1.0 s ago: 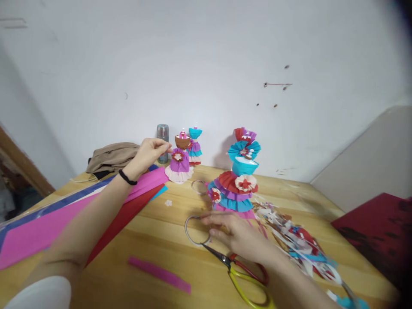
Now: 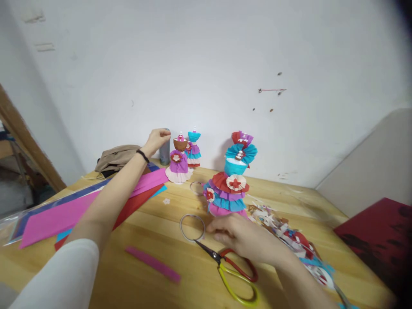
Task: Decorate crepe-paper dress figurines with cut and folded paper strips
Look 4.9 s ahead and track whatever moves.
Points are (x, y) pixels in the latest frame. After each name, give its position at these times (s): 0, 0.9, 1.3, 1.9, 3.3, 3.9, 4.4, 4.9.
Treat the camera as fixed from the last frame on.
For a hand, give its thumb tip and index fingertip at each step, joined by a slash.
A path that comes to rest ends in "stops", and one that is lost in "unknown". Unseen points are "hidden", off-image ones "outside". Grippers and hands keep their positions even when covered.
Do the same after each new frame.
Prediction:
brown and purple paper dress figurine: (179, 160) (179, 160) (179, 160) (179, 160) (171, 212) (169, 220) stops
left hand: (172, 138)/(172, 138) (179, 141)/(179, 140) (179, 140)/(180, 139) (176, 136)/(175, 138) (170, 178)/(172, 183) (166, 195)/(165, 202) (169, 193)/(166, 200) (167, 191)/(167, 199)
right hand: (215, 229)/(207, 233) (188, 139)/(185, 139) (191, 137)/(186, 135) (190, 132)/(187, 130) (163, 176)/(170, 182) (162, 185)/(162, 189) (169, 180)/(168, 183) (171, 189)/(167, 198)

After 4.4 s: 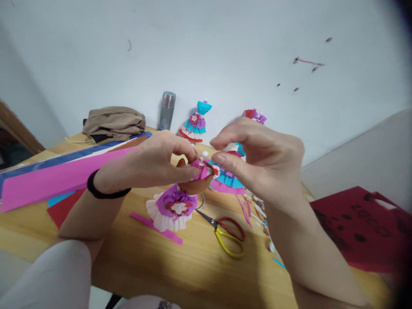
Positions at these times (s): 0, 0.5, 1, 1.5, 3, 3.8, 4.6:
right hand: (209, 153)/(209, 157) (207, 165)/(199, 174) (209, 164)/(205, 176) (210, 165)/(208, 178) (224, 176)/(204, 187) (209, 177)/(207, 187) (212, 180)/(215, 186)

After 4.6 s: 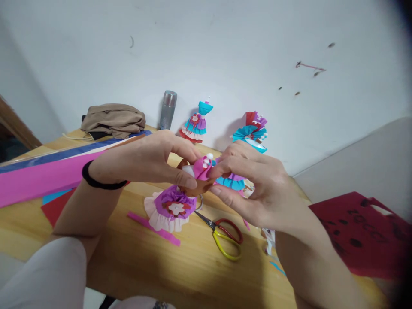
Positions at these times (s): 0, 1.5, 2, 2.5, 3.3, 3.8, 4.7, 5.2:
right hand: (212, 181)/(215, 187) (211, 152)/(208, 162) (207, 150)/(205, 162) (197, 170)/(193, 154) (206, 167)/(194, 147) (201, 166)/(195, 167) (205, 170)/(195, 175) (204, 168)/(200, 169)

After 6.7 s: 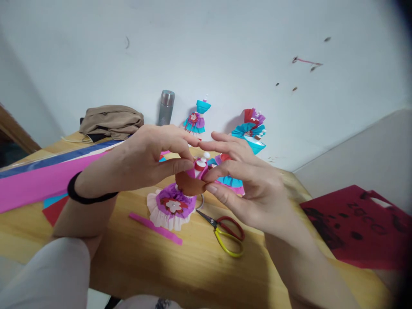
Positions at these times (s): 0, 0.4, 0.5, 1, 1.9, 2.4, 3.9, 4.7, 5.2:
brown and purple paper dress figurine: (182, 194) (182, 193) (182, 193) (183, 193) (183, 194) (186, 193) (193, 143) (189, 129) (191, 135)
left hand: (191, 158)/(192, 172) (197, 163)/(190, 167) (197, 166)/(191, 167) (203, 167)/(195, 162) unknown
right hand: (206, 183)/(205, 188) (205, 185)/(205, 188) (205, 186)/(203, 188) (207, 183)/(202, 186) (206, 178)/(204, 188) (219, 167)/(217, 174) (205, 106)/(202, 109) (199, 98)/(197, 98) (202, 101)/(202, 102)

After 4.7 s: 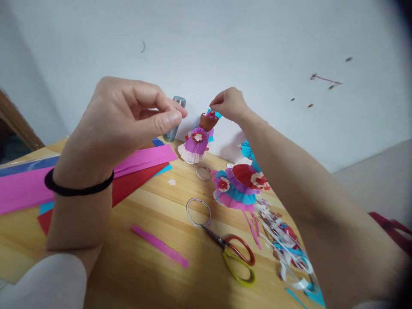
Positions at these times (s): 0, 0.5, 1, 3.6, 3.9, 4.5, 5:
brown and purple paper dress figurine: (200, 137) (201, 144) (216, 137) (201, 138) stops
narrow pink crepe-paper strip: (160, 245) (160, 245) (160, 245) (206, 234) (248, 244) (273, 235) (280, 223)
left hand: (185, 113)/(177, 124) (200, 127)/(189, 133) (198, 133)/(189, 134) unknown
right hand: (213, 107)/(211, 107) (217, 111)/(215, 111) (237, 103)/(234, 104) (228, 245)/(233, 252) (258, 233)/(261, 239) (267, 226)/(274, 236) (266, 216)/(259, 215)

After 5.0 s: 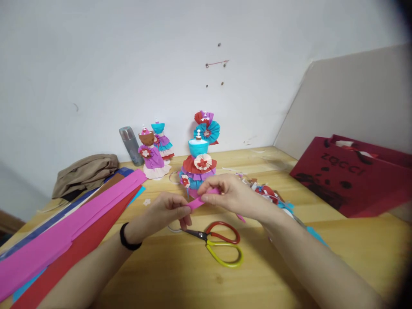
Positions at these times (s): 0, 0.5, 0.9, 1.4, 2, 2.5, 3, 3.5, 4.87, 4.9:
narrow pink crepe-paper strip: (205, 198) (196, 181) (189, 195) (190, 208) (189, 205) (191, 198) (194, 192) (192, 195) (198, 178) (198, 179)
left hand: (198, 208)/(191, 224) (193, 195)/(190, 209) (196, 202)/(193, 216) (201, 220)/(197, 228) (201, 216)/(197, 229) (197, 221)/(192, 224) (187, 206)/(185, 215) (174, 190)/(181, 191) (204, 191)/(204, 192) (204, 191)/(204, 193)
right hand: (199, 197)/(199, 199) (191, 195)/(193, 190) (191, 193)/(199, 197) (192, 201)/(204, 205) (193, 197)/(198, 204) (192, 187)/(198, 194) (194, 181)/(199, 193) (191, 187)/(198, 193) (201, 174)/(207, 174) (200, 174)/(206, 174)

